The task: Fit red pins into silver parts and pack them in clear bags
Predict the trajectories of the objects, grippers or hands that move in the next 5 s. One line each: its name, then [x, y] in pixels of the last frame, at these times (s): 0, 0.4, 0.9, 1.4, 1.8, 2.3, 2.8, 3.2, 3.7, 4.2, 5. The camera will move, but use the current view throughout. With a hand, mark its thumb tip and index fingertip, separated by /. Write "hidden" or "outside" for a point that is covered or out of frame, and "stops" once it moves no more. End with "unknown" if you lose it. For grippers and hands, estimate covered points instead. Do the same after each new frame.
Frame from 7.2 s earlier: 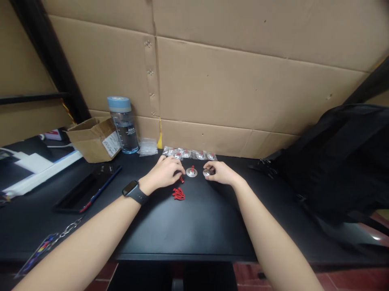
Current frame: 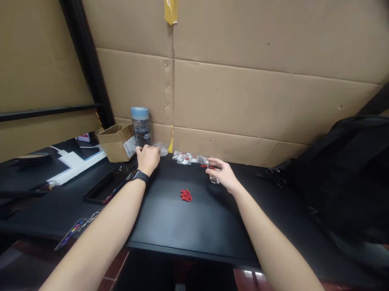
silver metal disc: [209, 166] [211, 164] [209, 183] [202, 181] [198, 180] hidden hidden hidden hidden hidden hidden
silver metal disc: [208, 166] [209, 164] [207, 184] [201, 182] hidden hidden hidden hidden hidden hidden hidden
red pin: [212, 167] [214, 165] [211, 181] [205, 179] hidden hidden hidden hidden hidden hidden hidden
small clear bag: [159, 149] [196, 172] [195, 174] [195, 175] [195, 175] [200, 183] [198, 183] [198, 173] [198, 175] [197, 170] [199, 169]
left hand: [160, 153]/[160, 155] [196, 180]/[192, 181] [197, 197]/[202, 189] [195, 199]/[200, 192] [196, 199]/[201, 192] [196, 191]/[194, 194] [191, 182]/[194, 180] [193, 173]/[188, 179] [186, 175]/[195, 173] [190, 170]/[192, 162] [192, 170]/[195, 171]
right hand: [206, 170]/[207, 160] [208, 170]/[208, 159] [210, 191]/[208, 184] [204, 187]/[205, 183] [202, 182]/[203, 179] [199, 180]/[200, 174] [205, 185]/[202, 181] [205, 176]/[206, 179] [202, 181]/[198, 175] [204, 175]/[202, 167] [207, 170]/[202, 171]

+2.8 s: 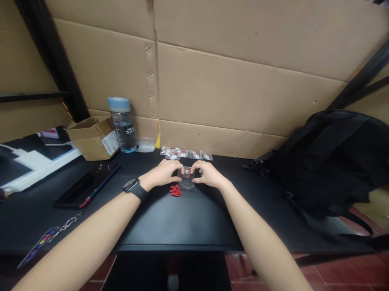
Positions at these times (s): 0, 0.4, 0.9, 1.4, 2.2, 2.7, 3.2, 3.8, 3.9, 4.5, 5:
silver metal disc: hidden hidden hidden hidden hidden [204, 170] [204, 167] [189, 159] [188, 159] [190, 159] [188, 172]
red pin: hidden hidden hidden hidden hidden hidden [180, 182] [183, 159] [182, 159] [186, 158] [190, 170]
small clear bag: [187, 178] [187, 168] [187, 170] [187, 164] [188, 164] [188, 156] [188, 156] hidden hidden hidden hidden
left hand: [181, 177]/[183, 175] [182, 168]/[178, 174] [175, 170]/[184, 168] [180, 165]/[181, 157] [181, 165]/[185, 166] [180, 174]/[181, 174] [182, 180]/[180, 182] [186, 159]/[186, 161] [187, 159]/[187, 161] [187, 159]/[188, 160] [179, 178]/[175, 179]
right hand: [195, 179]/[192, 175] [194, 170]/[196, 173] [192, 175]/[188, 169] [193, 169]/[191, 162] [196, 164]/[192, 166] [203, 175]/[201, 166] [202, 172]/[200, 166] [188, 165]/[190, 155] [187, 166]/[190, 155] [191, 158]/[188, 164] [192, 168]/[193, 172]

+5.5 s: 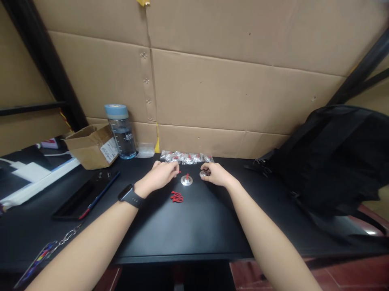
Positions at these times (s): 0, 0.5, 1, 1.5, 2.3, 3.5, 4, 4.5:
silver metal disc: [187, 181] [187, 181] [187, 181] [187, 181] [185, 183] [186, 165] [193, 165] [197, 163]
silver metal disc: [204, 174] [195, 162] [186, 162] [188, 163] [179, 170] [185, 165] [192, 165] [195, 163]
red pin: [179, 172] [183, 167] [182, 163] [179, 165] [176, 167] [181, 164] [188, 166] hidden
left hand: [177, 172]/[177, 174] [185, 167]/[184, 169] [189, 164]/[190, 165] [185, 162]/[186, 163] [179, 167]/[179, 169] [184, 166]/[184, 169] [148, 160]/[149, 158] [138, 152]/[142, 149]
right hand: [203, 178]/[201, 172] [195, 170]/[195, 159] [186, 171]/[190, 164] [190, 165]/[189, 170] [188, 181]/[187, 182] [188, 169]/[186, 161] [190, 169]/[191, 160] [194, 167]/[194, 158]

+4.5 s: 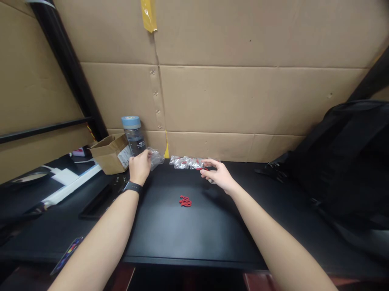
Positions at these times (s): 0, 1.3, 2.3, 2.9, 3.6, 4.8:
silver metal disc: [204, 168] [204, 182] [195, 181] hidden hidden hidden
silver metal disc: [202, 168] [203, 182] [194, 181] hidden hidden hidden
red pin: hidden [208, 179] [199, 179] hidden hidden hidden
small clear bag: [155, 158] [194, 175] [191, 177] [194, 183] [193, 176] [212, 163]
left hand: [149, 158]/[153, 155] [193, 194]/[198, 188] [193, 196]/[199, 193] [182, 183]/[189, 183] [188, 175]/[184, 180] [178, 170]/[180, 169]
right hand: [201, 171]/[201, 163] [202, 191]/[204, 184] [198, 184]/[197, 181] [199, 177]/[198, 175] [202, 177]/[199, 173] [219, 165]/[220, 161]

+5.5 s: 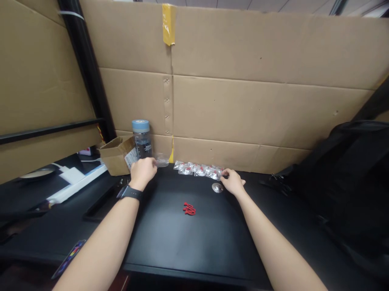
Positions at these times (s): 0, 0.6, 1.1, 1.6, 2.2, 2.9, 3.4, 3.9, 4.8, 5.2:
silver metal disc: [217, 188] [217, 188] [217, 186] [218, 180] [201, 178] [199, 177] [200, 177] [199, 180] [201, 193] [201, 193]
red pin: hidden hidden hidden [187, 196] [196, 178] [195, 176] [195, 176] [203, 180] [203, 190] [203, 190]
red pin: hidden hidden hidden hidden hidden hidden hidden hidden [194, 204] [193, 183]
left hand: [153, 165]/[156, 163] [159, 168]/[159, 166] [184, 190]/[187, 188] [187, 193]/[187, 195] [199, 179]/[199, 180] [199, 177]/[201, 179] [199, 178]/[198, 179] [201, 183]/[202, 181] [193, 200]/[191, 204] [194, 186]/[194, 183]
right hand: [222, 178]/[221, 175] [220, 182]/[218, 180] [217, 192]/[214, 186] [215, 188]/[213, 181] [202, 187]/[203, 174] [198, 184]/[202, 177] [201, 179]/[201, 180] [203, 181]/[202, 184] [215, 192]/[213, 186] [213, 185]/[212, 180]

